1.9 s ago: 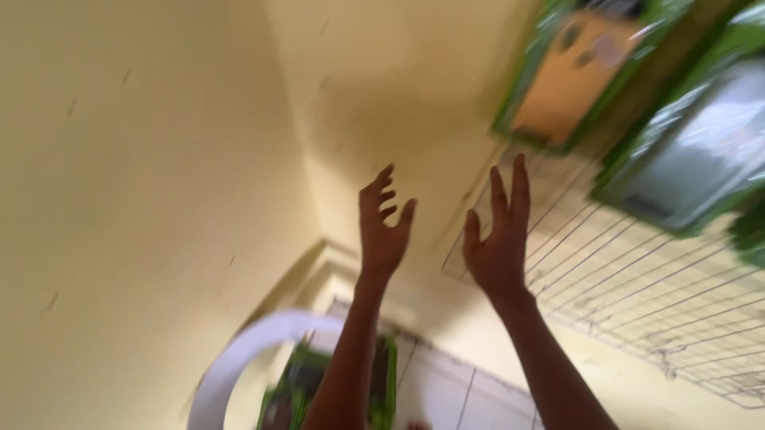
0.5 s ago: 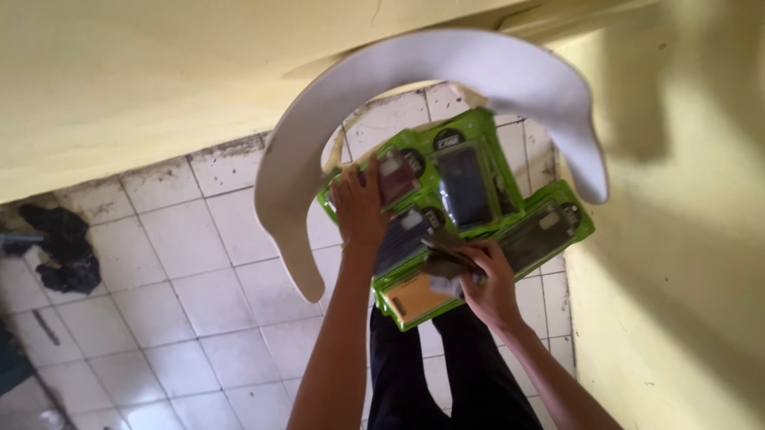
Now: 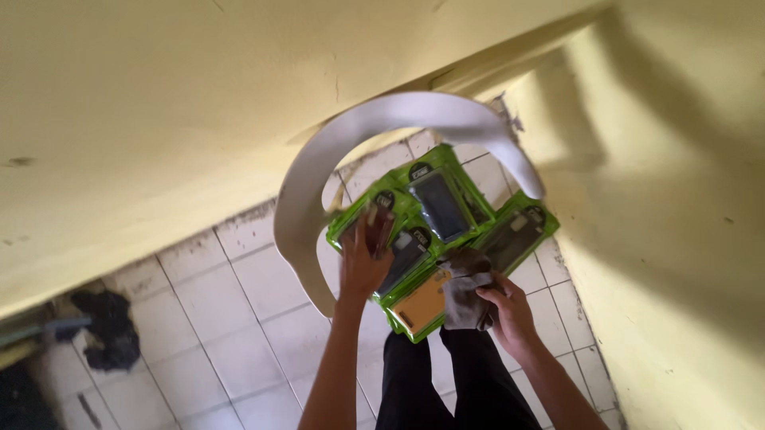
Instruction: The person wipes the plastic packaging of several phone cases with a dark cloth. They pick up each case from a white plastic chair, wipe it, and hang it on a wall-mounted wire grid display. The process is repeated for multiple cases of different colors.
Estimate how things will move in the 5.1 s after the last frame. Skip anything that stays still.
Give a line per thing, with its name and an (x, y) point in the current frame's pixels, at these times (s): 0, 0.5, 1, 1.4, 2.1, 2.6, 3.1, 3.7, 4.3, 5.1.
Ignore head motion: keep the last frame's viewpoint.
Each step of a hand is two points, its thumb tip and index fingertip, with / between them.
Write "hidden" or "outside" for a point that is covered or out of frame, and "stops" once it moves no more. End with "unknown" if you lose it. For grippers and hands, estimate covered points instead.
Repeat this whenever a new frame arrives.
dark cloth: (466, 290) hidden hidden hidden hidden (464, 358) (437, 271) hidden hidden hidden
maroon phone case in green packaging: (368, 225) (479, 427) outside outside outside (389, 361) (384, 358) outside hidden hidden
left hand: (390, 256)/(365, 213) (442, 361)/(485, 351) outside outside (415, 350)/(478, 331) (358, 321)/(353, 293) (359, 335)/(357, 317) outside/(671, 378) unknown
right hand: (479, 290)/(475, 273) outside/(467, 393) outside outside outside (440, 297)/(453, 286) (422, 264)/(433, 244) outside unknown

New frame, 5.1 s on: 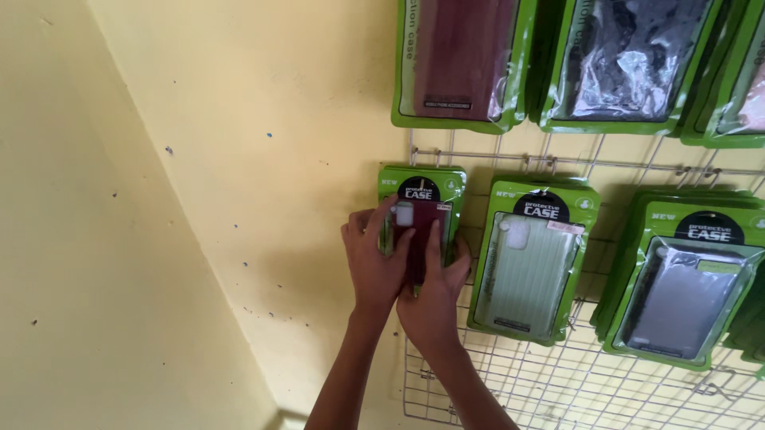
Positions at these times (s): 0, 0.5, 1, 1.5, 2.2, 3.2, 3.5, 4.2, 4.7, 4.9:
left hand: (409, 234)/(393, 198) (405, 248)/(396, 201) (383, 358)/(359, 321) outside outside outside outside outside outside outside
right hand: (410, 281)/(437, 223) (402, 296)/(441, 241) (406, 405)/(435, 349) outside outside outside outside outside outside outside

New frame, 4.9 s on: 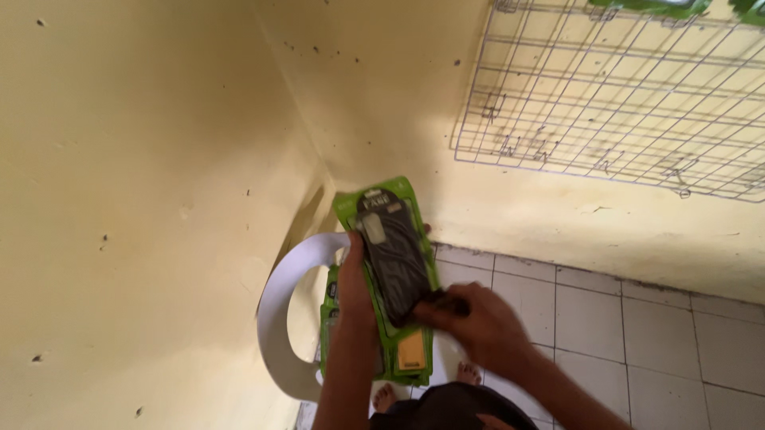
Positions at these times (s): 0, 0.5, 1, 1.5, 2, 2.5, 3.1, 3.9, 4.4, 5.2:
dark cloth: (445, 306) (428, 224) (420, 222) (417, 291) (472, 298) (390, 217) (379, 304) (387, 335) (380, 330) (365, 308)
black phone case in green packaging: (392, 257) (431, 310) (431, 282) (384, 234) (382, 258) (430, 293) (385, 279) (345, 364) (335, 353) (529, 229)
left hand: (351, 228)/(398, 212) (402, 259)/(415, 250) (390, 247)/(417, 227) (358, 236)/(359, 201) (365, 249)/(367, 227) (392, 255)/(423, 247) (354, 254)/(380, 244) (319, 358)/(330, 350) (315, 343)/(328, 332) (521, 240)/(487, 180)
right hand: (444, 322)/(424, 308) (443, 258)/(430, 233) (425, 255)/(416, 220) (421, 307)/(411, 268) (477, 266)/(453, 273) (413, 236)/(392, 202) (394, 335)/(368, 305) (388, 319)/(395, 325) (388, 316)/(396, 304) (539, 231)/(534, 222)

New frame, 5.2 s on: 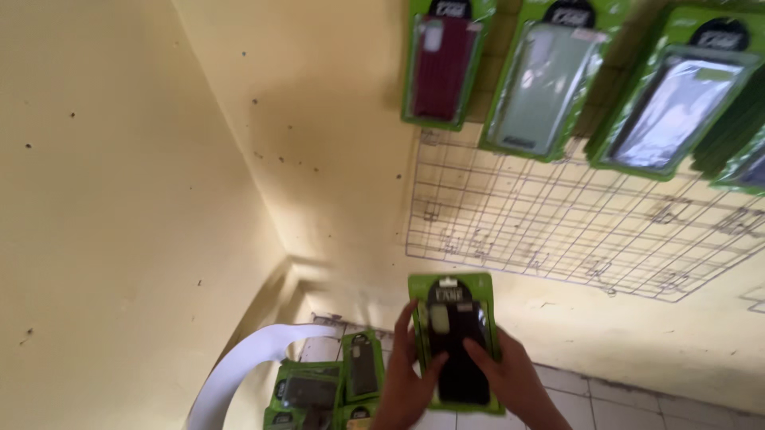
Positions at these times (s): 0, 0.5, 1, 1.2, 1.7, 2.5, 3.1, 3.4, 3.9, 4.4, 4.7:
dark cloth: (316, 418) (316, 418) (316, 418) (316, 418) (316, 418) (316, 418) (321, 428) (326, 423) (367, 427) outside outside
black phone case in green packaging: (455, 344) (462, 161) (481, 107) (490, 101) (482, 95) stops
orange phone case in green packaging: (359, 420) (359, 420) (359, 420) (359, 420) (359, 420) (359, 420) (359, 420) (359, 420) (359, 420) (359, 420) (374, 422)
left hand: (446, 358)/(415, 299) (452, 154)/(445, 92) (453, 77)/(441, 12) (453, 75)/(444, 13) (411, 145)/(389, 105) outside outside outside outside/(316, 429) outside/(363, 424) outside/(372, 429)
right hand: (469, 343)/(467, 331) (479, 207)/(472, 198) (474, 137)/(464, 134) (477, 135)/(465, 134) (452, 197)/(441, 197) (410, 342)/(400, 354) (365, 429)/outside outside (373, 427)/outside outside outside

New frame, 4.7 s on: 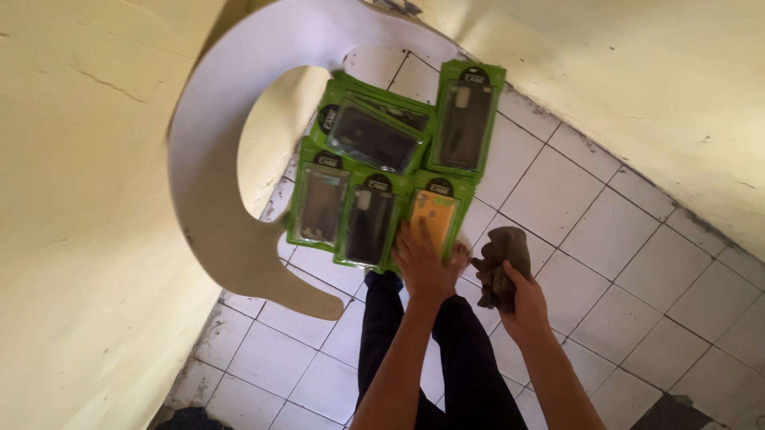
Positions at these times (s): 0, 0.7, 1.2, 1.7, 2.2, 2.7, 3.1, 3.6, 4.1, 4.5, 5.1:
dark cloth: (502, 265) (545, 292) hidden hidden hidden hidden hidden hidden hidden hidden hidden
orange phone case in green packaging: (432, 222) (438, 269) outside hidden hidden hidden hidden hidden hidden outside outside
left hand: (458, 252)/(418, 218) (436, 306)/(420, 250) outside/(414, 378) unknown
right hand: (509, 262)/(495, 258) (544, 280)/(530, 265) outside outside outside unknown

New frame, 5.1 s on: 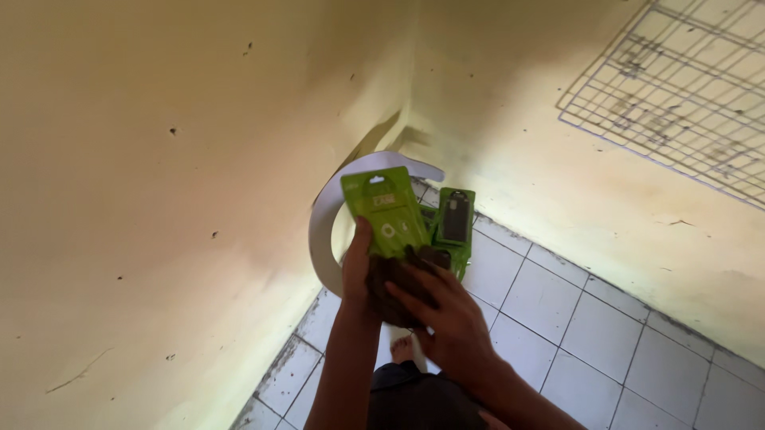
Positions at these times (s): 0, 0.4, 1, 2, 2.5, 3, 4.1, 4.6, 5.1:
dark cloth: (404, 284) (440, 273) (404, 262) (387, 266) stops
orange phone case in green packaging: (392, 239) (387, 278) (390, 345) (545, 282) (683, 70) outside outside outside outside
left hand: (357, 221)/(387, 207) (363, 267)/(359, 253) (376, 313)/(379, 313) (594, 257)/(586, 251) outside outside outside outside (523, 121)/(507, 90)
right hand: (416, 325)/(395, 284) (450, 277)/(450, 270) (401, 281)/(409, 261) (606, 311)/(608, 284) (763, 134)/(734, 130) outside outside outside (654, 141)/(631, 140)

